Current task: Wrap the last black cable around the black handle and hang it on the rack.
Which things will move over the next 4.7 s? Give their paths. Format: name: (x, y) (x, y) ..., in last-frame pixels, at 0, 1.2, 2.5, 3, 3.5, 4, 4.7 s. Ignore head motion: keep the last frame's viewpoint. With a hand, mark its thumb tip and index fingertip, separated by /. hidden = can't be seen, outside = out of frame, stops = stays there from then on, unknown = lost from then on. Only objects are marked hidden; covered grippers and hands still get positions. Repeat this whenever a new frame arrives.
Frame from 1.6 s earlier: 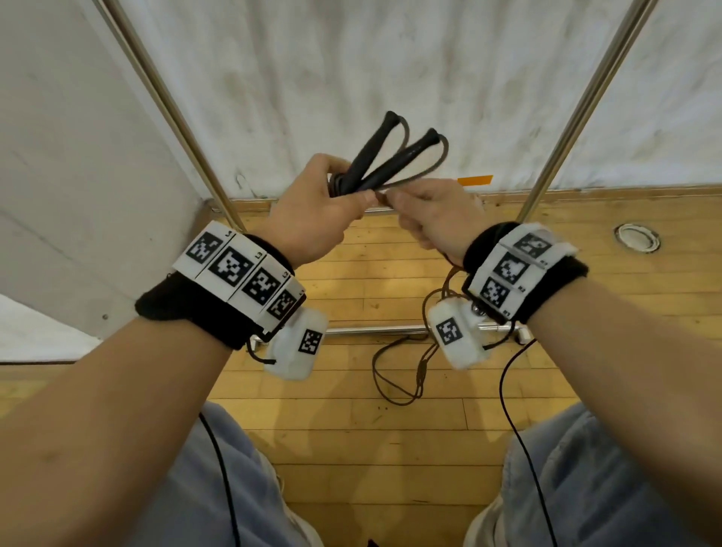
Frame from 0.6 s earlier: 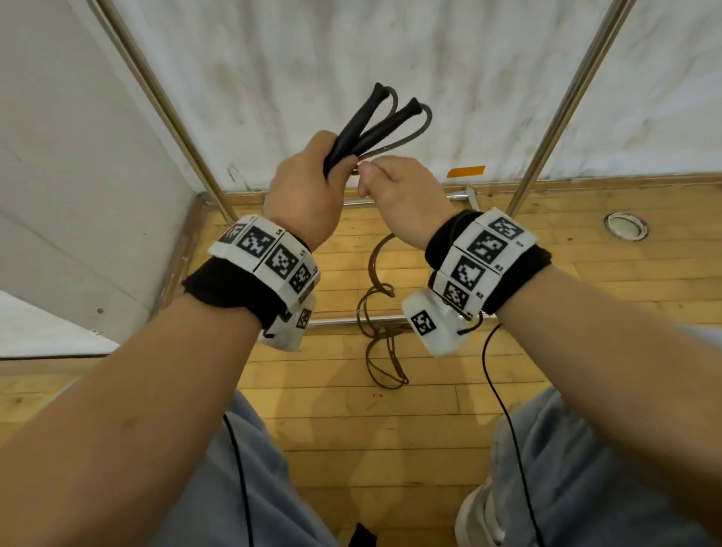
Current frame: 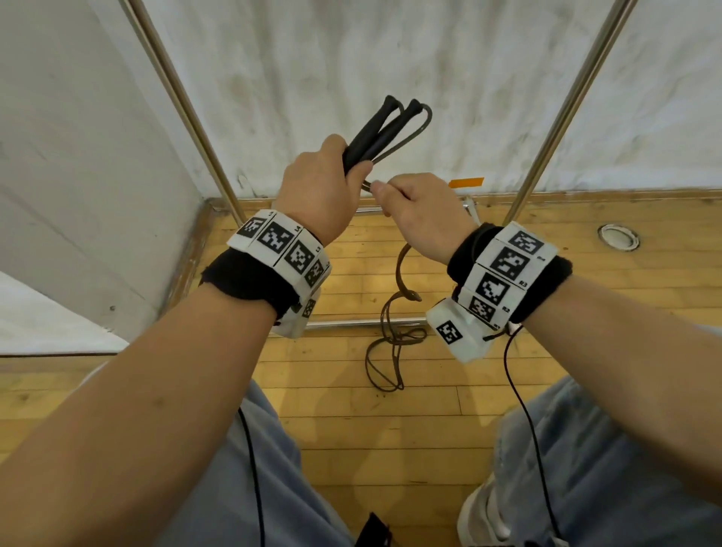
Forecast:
black jump rope with black handles: (359, 152) (380, 214) (361, 162) (364, 162) (363, 148) (350, 174) (365, 208)
left hand: (365, 155)/(341, 155) (376, 224)/(366, 220) (364, 157)/(344, 165) (363, 156)/(351, 160) (369, 145)/(360, 154) (358, 174)/(339, 170) (359, 214)/(352, 210)
right hand: (374, 179)/(395, 216) (388, 180)/(396, 215) (373, 191)/(388, 222) (362, 193)/(384, 233) (377, 197)/(372, 222) (368, 184)/(394, 216) (393, 183)/(392, 206)

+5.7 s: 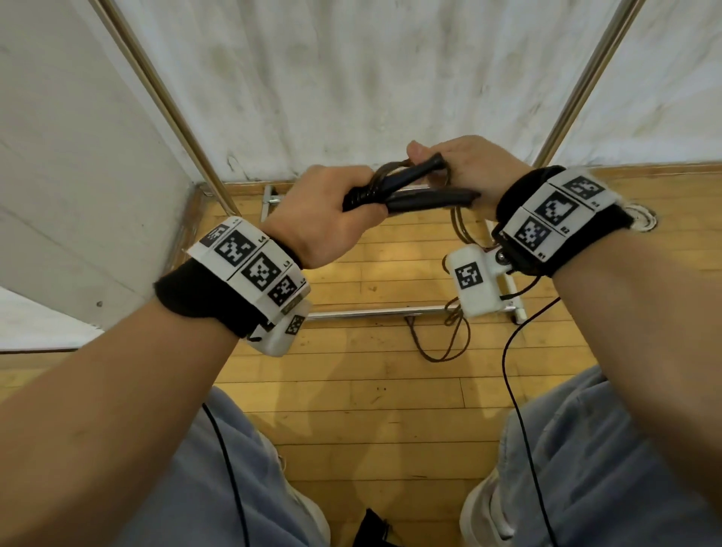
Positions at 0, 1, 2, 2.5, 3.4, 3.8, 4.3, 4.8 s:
black jump rope with black handles: (378, 194) (367, 137) (319, 129) (338, 161) (389, 212) (393, 169) (361, 143) (349, 131)
left hand: (388, 204)/(382, 207) (369, 138)/(364, 159) (325, 134)/(303, 118) (340, 172)/(325, 161) (395, 220)/(388, 219) (406, 167)/(382, 189) (349, 119)/(344, 155) (327, 101)/(329, 126)
right hand: (407, 147)/(417, 178) (369, 191)/(365, 200) (358, 189)/(366, 207) (381, 145)/(406, 192) (407, 146)/(414, 171) (401, 169)/(407, 190) (359, 176)/(351, 188) (370, 167)/(363, 192)

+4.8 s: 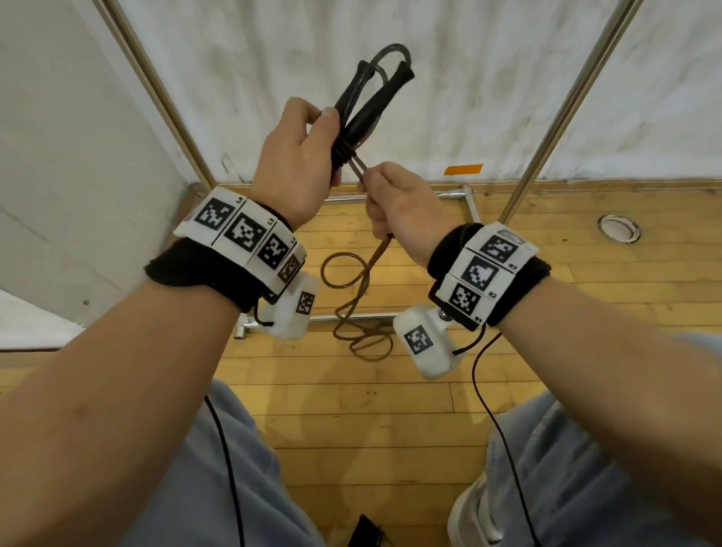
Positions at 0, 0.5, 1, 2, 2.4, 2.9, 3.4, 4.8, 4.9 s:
black jump rope with black handles: (347, 135) (338, 130) (326, 173) (384, 237) (387, 195) (358, 152) (377, 173) (300, 147) (319, 160)
left hand: (327, 106)/(329, 129) (344, 119)/(338, 135) (328, 171)/(309, 167) (397, 245)/(378, 243) (400, 204)/(380, 208) (360, 147)/(353, 147) (371, 153)/(375, 179) (302, 139)/(284, 144) (321, 148)/(310, 163)
right hand: (367, 171)/(360, 195) (368, 176)/(365, 210) (351, 205)/(369, 235) (375, 184)/(412, 198) (389, 168)/(392, 211) (368, 188)/(369, 202) (366, 201)/(369, 200) (379, 258)/(401, 224) (350, 244)/(375, 191)

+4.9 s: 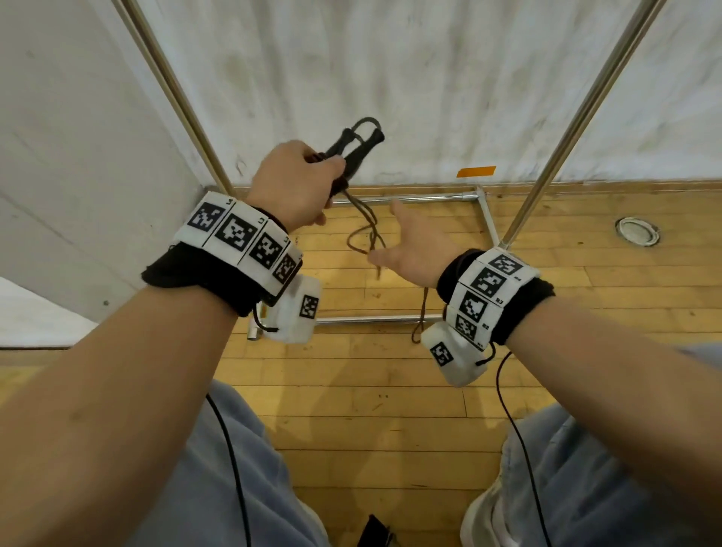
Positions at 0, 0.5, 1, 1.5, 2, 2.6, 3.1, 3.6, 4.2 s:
black jump rope with black handles: (336, 165) (344, 166) (358, 203) (398, 238) (413, 234) (376, 149) (339, 137) (352, 148) (352, 150)
left hand: (338, 153)/(327, 168) (353, 165)/(340, 157) (366, 215)/(348, 196) (422, 254)/(415, 218) (437, 249)/(425, 246) (387, 140)/(375, 144) (351, 122)/(343, 119) (360, 134)/(351, 133) (357, 131)/(354, 134)
right hand: (366, 248)/(391, 195) (377, 196)/(387, 235) (386, 221)/(392, 245) (394, 201)/(429, 230) (416, 184)/(451, 217) (395, 176)/(386, 184) (379, 218)/(387, 251) (369, 240)/(376, 212) (367, 230)/(360, 234)

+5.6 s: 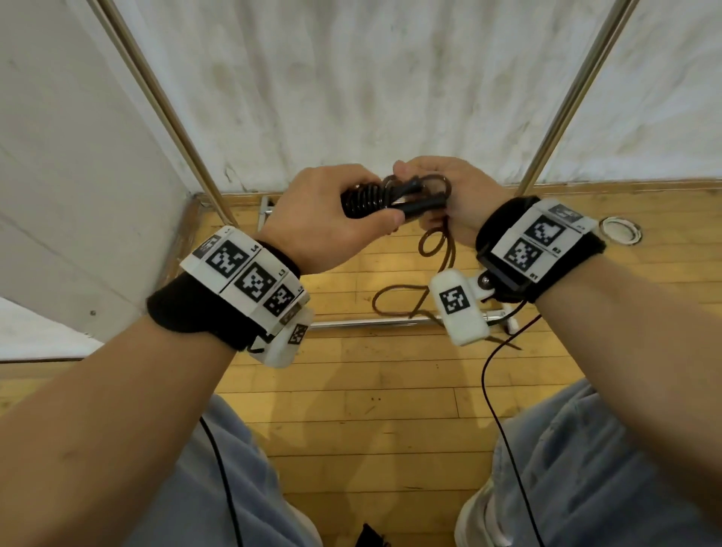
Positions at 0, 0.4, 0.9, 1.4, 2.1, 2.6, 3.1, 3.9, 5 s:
black jump rope with black handles: (375, 200) (339, 164) (345, 239) (372, 226) (313, 183) (369, 231) (364, 188) (347, 225) (328, 161)
left hand: (399, 208)/(387, 198) (363, 162)/(342, 144) (352, 253)/(342, 235) (401, 239)/(392, 232) (329, 192)/(307, 175) (391, 249)/(384, 226) (392, 193)/(381, 189) (361, 221)/(342, 226) (354, 154)/(323, 187)
right hand: (393, 168)/(395, 186) (355, 220)/(345, 223) (372, 249)/(380, 260) (385, 194)/(388, 203) (353, 232)/(374, 258) (381, 181)/(392, 205) (384, 197)/(384, 227) (365, 217)/(376, 235) (341, 207)/(337, 231)

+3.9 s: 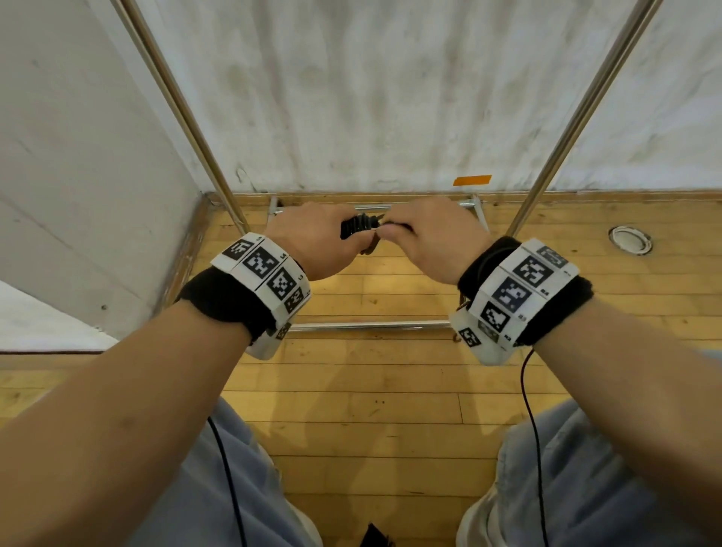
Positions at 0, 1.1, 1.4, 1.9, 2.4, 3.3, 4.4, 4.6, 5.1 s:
black jump rope with black handles: (359, 228) (343, 164) (352, 188) (353, 191) (360, 181) (362, 186) (365, 192) (364, 192) (342, 174)
left hand: (372, 225)/(352, 229) (369, 158)/(337, 190) (375, 190)/(335, 198) (373, 211)/(369, 187) (357, 192)/(356, 165) (381, 208)/(357, 164) (374, 194)/(363, 176) (384, 199)/(365, 181) (360, 172)/(343, 158)
right hand: (377, 220)/(387, 239) (354, 210)/(350, 234) (359, 219)/(365, 249) (377, 200)/(373, 225) (380, 191)/(373, 219) (391, 204)/(387, 225) (396, 194)/(385, 203) (393, 194)/(385, 206) (381, 190)/(378, 207)

